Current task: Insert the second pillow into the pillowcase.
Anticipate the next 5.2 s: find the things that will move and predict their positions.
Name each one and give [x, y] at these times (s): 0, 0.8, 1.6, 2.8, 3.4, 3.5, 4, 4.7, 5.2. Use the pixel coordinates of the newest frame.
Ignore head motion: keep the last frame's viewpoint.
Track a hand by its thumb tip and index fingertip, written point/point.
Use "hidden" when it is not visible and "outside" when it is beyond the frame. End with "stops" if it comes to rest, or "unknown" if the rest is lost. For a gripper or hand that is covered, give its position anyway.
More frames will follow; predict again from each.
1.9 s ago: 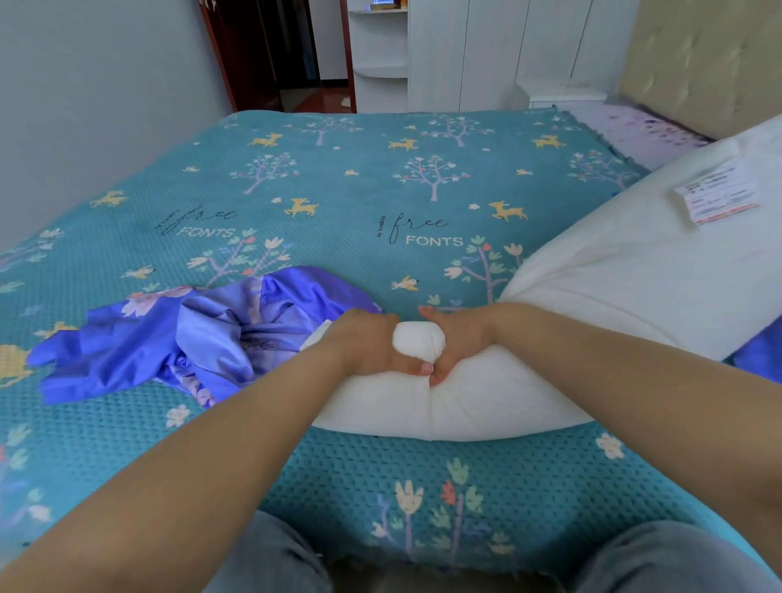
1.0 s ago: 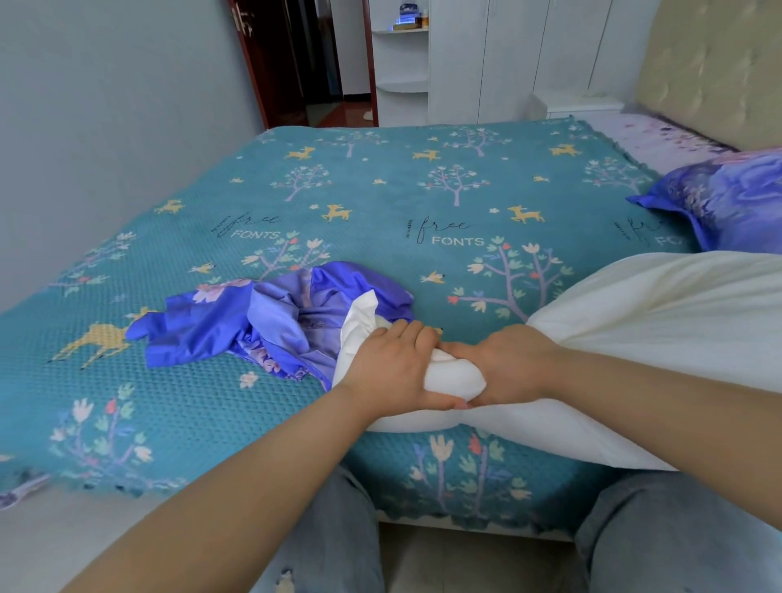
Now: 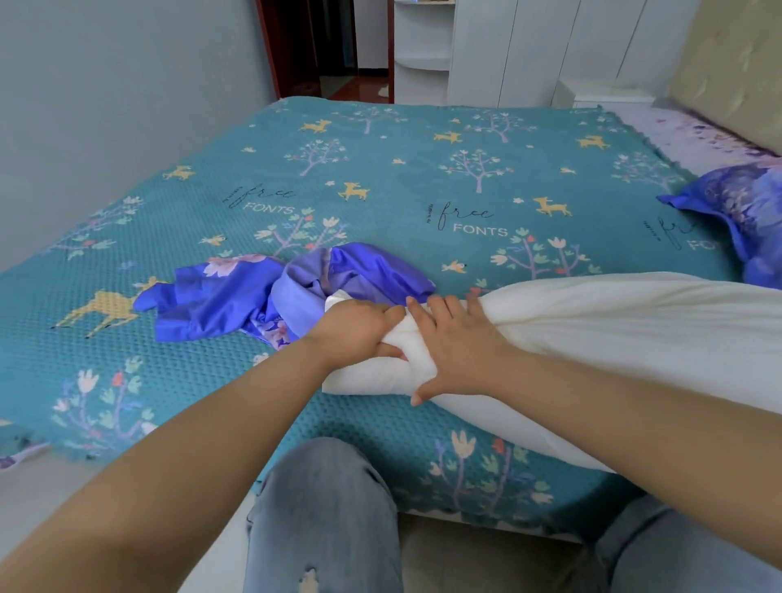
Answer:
white pillow: [599, 342] [601, 326] [595, 335] [621, 342] [616, 343] [616, 340] [620, 339] [605, 327] [586, 332]
purple floral pillowcase: [287, 293] [306, 308] [296, 327] [373, 290] [359, 299] [371, 287] [363, 290] [393, 272] [375, 250]
left hand: [409, 352]/[397, 315] [301, 278]/[306, 282] [294, 230]/[288, 219] [420, 227]/[414, 233] [388, 251]/[379, 244] [405, 231]/[410, 242] [381, 246]/[375, 231] [427, 264]/[378, 231] [356, 287]/[351, 281]
right hand: [414, 394]/[412, 294] [440, 300]/[454, 251] [439, 400]/[389, 351] [408, 354]/[378, 320] [404, 348]/[389, 310] [399, 350]/[383, 314] [391, 348]/[380, 307] [403, 341]/[411, 320] [400, 332]/[433, 245]

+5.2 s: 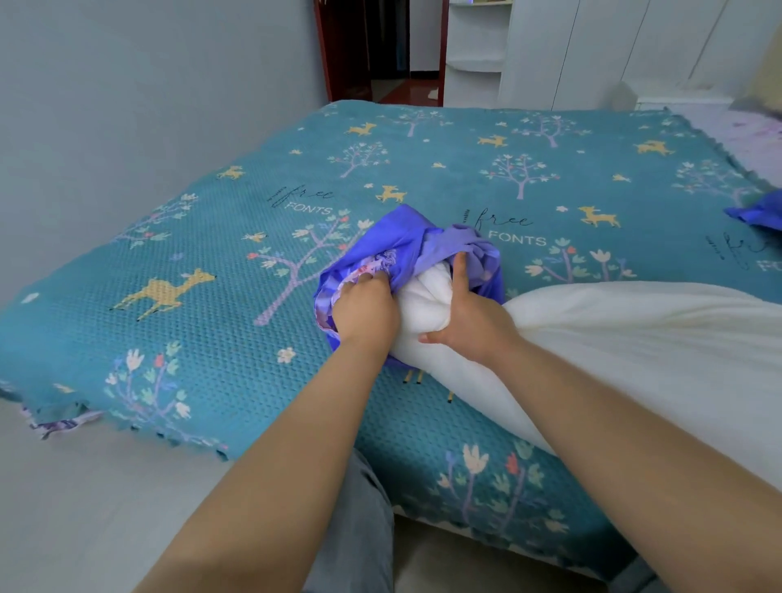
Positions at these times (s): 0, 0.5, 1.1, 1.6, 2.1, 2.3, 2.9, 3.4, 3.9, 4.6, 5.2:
white pillow: [617, 355] [612, 351] [614, 346] [619, 347] [640, 345] [651, 349] [659, 351] [681, 351] [676, 355] [674, 360] [651, 360]
purple floral pillowcase: [401, 254] [401, 260] [399, 264] [402, 265] [427, 246] [429, 235] [438, 235] [449, 224] [461, 260] [451, 277] [438, 286]
left hand: [378, 291]/[374, 284] [386, 315]/[374, 304] [371, 336]/[371, 309] [376, 327]/[368, 311] [368, 299]/[360, 289] [370, 281]/[372, 268] [390, 288]/[395, 273] [391, 258]/[387, 256] [450, 335]/[454, 329] [442, 329]/[439, 315] [445, 313]/[443, 296]
right hand: [419, 338]/[459, 252] [423, 327]/[433, 266] [436, 312]/[453, 269] [443, 307]/[462, 263] [465, 292]/[485, 260] [472, 284]/[492, 253] [481, 280]/[497, 250] [504, 269]/[520, 245] [509, 267]/[528, 249] [481, 292]/[496, 259] [454, 307]/[476, 273]

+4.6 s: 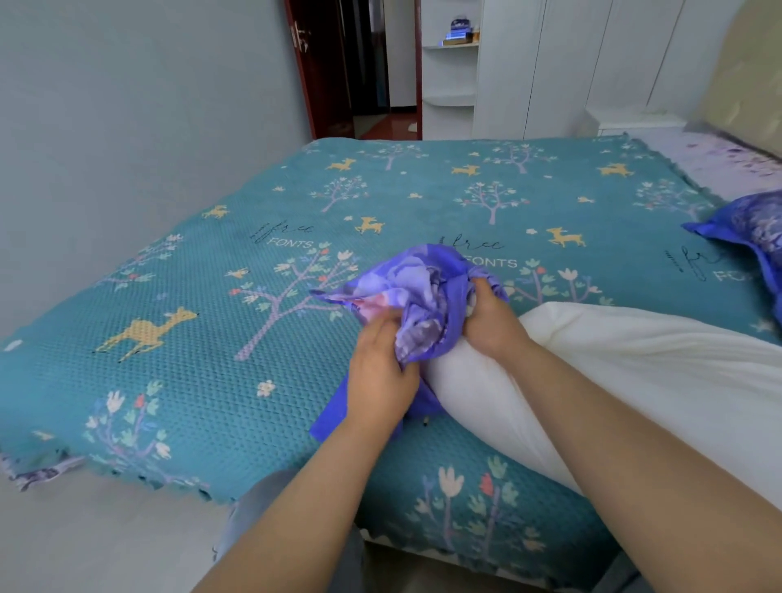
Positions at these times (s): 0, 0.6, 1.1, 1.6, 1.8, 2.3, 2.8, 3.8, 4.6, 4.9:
white pillow: [623, 373] [602, 374] [602, 376] [597, 376] [594, 378] [600, 382] [607, 389] [555, 420] [546, 412] [557, 387]
purple floral pillowcase: [413, 306] [400, 315] [395, 324] [401, 332] [399, 340] [376, 360] [370, 370] [349, 384] [378, 372] [348, 317]
left hand: [406, 355]/[404, 342] [407, 340]/[406, 324] [425, 342]/[430, 345] [425, 366]/[441, 355] [446, 407]/[445, 408] [385, 271]/[350, 263] [395, 260]/[375, 260] [368, 361]/[339, 309] [355, 286]/[348, 299] [276, 251]/[279, 268]
right hand: [445, 317]/[458, 286] [420, 333]/[441, 300] [435, 329]/[446, 304] [435, 332]/[445, 296] [436, 332]/[441, 303] [411, 366]/[406, 332] [396, 402]/[398, 354] [477, 301]/[498, 287] [426, 245]/[425, 247] [554, 221]/[555, 216]

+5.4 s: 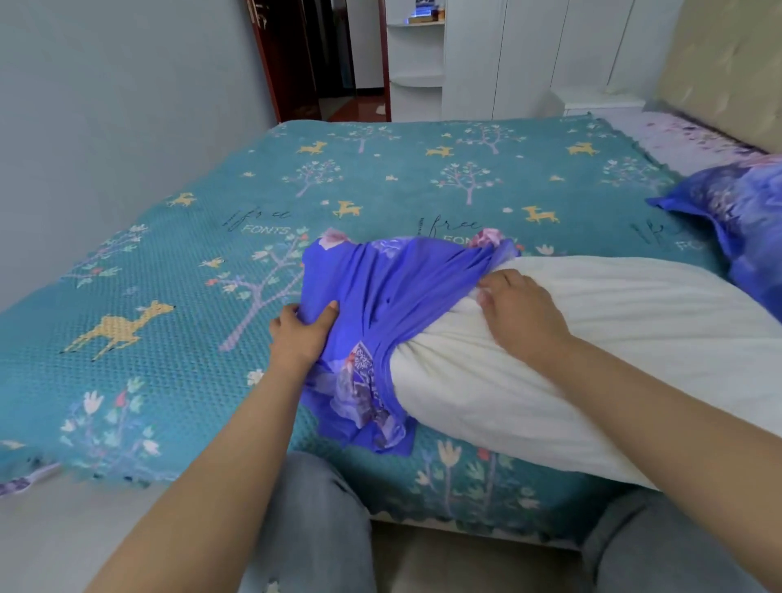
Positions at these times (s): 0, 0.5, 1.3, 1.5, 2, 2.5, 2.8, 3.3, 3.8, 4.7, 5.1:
white pillow: [538, 373] [527, 362] [512, 346] [514, 350] [490, 350] [497, 344] [502, 335] [507, 356] [500, 347] [576, 339] [650, 354]
purple floral pillowcase: [373, 312] [368, 312] [360, 321] [361, 324] [362, 317] [354, 319] [358, 310] [366, 302] [367, 317] [397, 327] [421, 348]
left hand: [333, 303]/[299, 305] [338, 362]/[326, 376] [246, 344]/[261, 355] [254, 344]/[261, 350] [351, 351]/[343, 359] [328, 339]/[316, 344] [328, 339]/[312, 352] [401, 317]/[391, 333] [343, 338]/[343, 322] [278, 312]/[282, 321] [305, 356]/[303, 370]
right hand: [483, 297]/[481, 282] [397, 419]/[407, 359] [421, 356]/[414, 334] [429, 363]/[416, 345] [406, 360]/[407, 354] [376, 344]/[387, 332] [358, 354]/[361, 317] [388, 347]/[382, 348] [366, 307]/[378, 329] [514, 296]/[495, 309] [551, 299]/[563, 260]

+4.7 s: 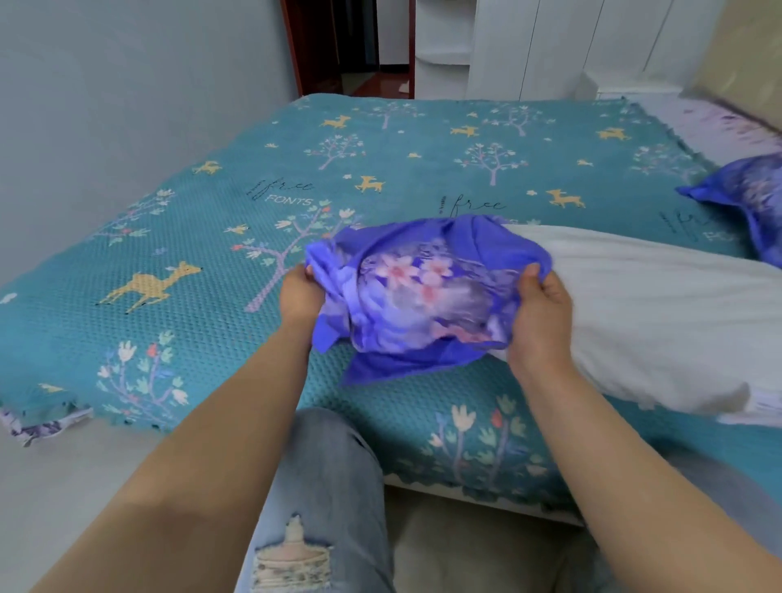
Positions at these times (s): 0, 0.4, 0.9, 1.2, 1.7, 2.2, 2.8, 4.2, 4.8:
white pillow: [599, 312] [672, 329] [633, 324] [627, 321] [625, 317] [617, 318] [616, 315] [614, 304] [642, 342]
purple floral pillowcase: [422, 293] [443, 315] [460, 312] [467, 315] [459, 306] [463, 309] [443, 317] [475, 310] [457, 324]
left hand: [306, 275]/[308, 284] [332, 316]/[329, 330] [349, 279]/[352, 284] [359, 316]/[344, 311] [350, 335]/[319, 350] [363, 318]/[349, 321] [293, 335]/[283, 345] [364, 310]/[351, 316] [331, 350]/[337, 346]
right hand: [540, 266]/[522, 277] [579, 270]/[594, 232] [366, 323]/[391, 325] [397, 300]/[406, 319] [356, 307]/[382, 319] [402, 290]/[408, 303] [349, 329]/[365, 320] [423, 259]/[421, 277] [507, 328]/[498, 314]

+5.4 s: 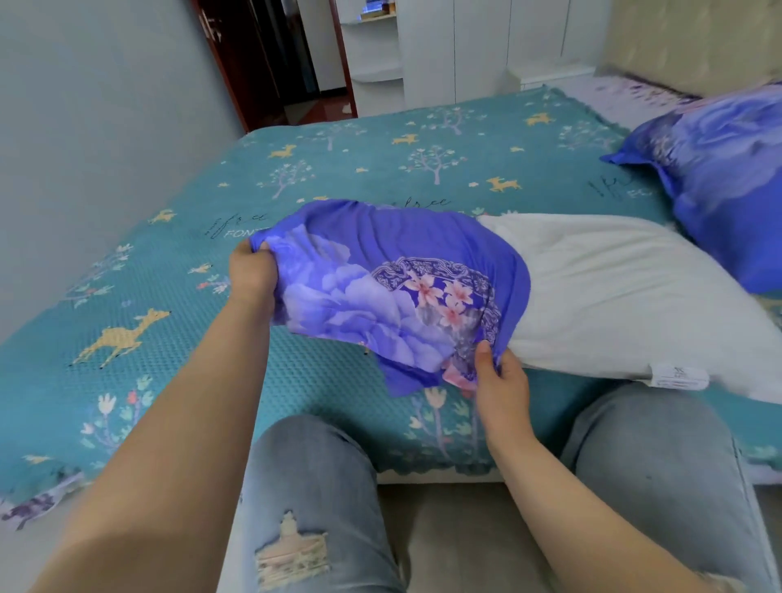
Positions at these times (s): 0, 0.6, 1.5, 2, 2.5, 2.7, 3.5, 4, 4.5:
white pillow: [580, 293] [555, 276] [579, 293] [556, 263] [574, 279] [581, 277] [593, 167] [595, 164] [630, 246]
purple floral pillowcase: [397, 287] [340, 329] [350, 336] [349, 348] [371, 359] [383, 345] [363, 266] [358, 268] [372, 269]
left hand: [261, 247]/[272, 245] [201, 327]/[194, 315] [440, 271]/[440, 283] [436, 298]/[426, 315] [283, 227]/[278, 238] [303, 193]/[303, 231] [211, 211]/[227, 215] [192, 216]/[211, 225] [157, 226]/[170, 224]
right hand: [482, 339]/[470, 341] [451, 318]/[488, 303] [441, 255]/[444, 288] [375, 259]/[396, 264] [426, 245]/[425, 268] [434, 223]/[440, 244] [443, 145]/[471, 169] [464, 140]/[475, 146] [585, 61]/[586, 83]

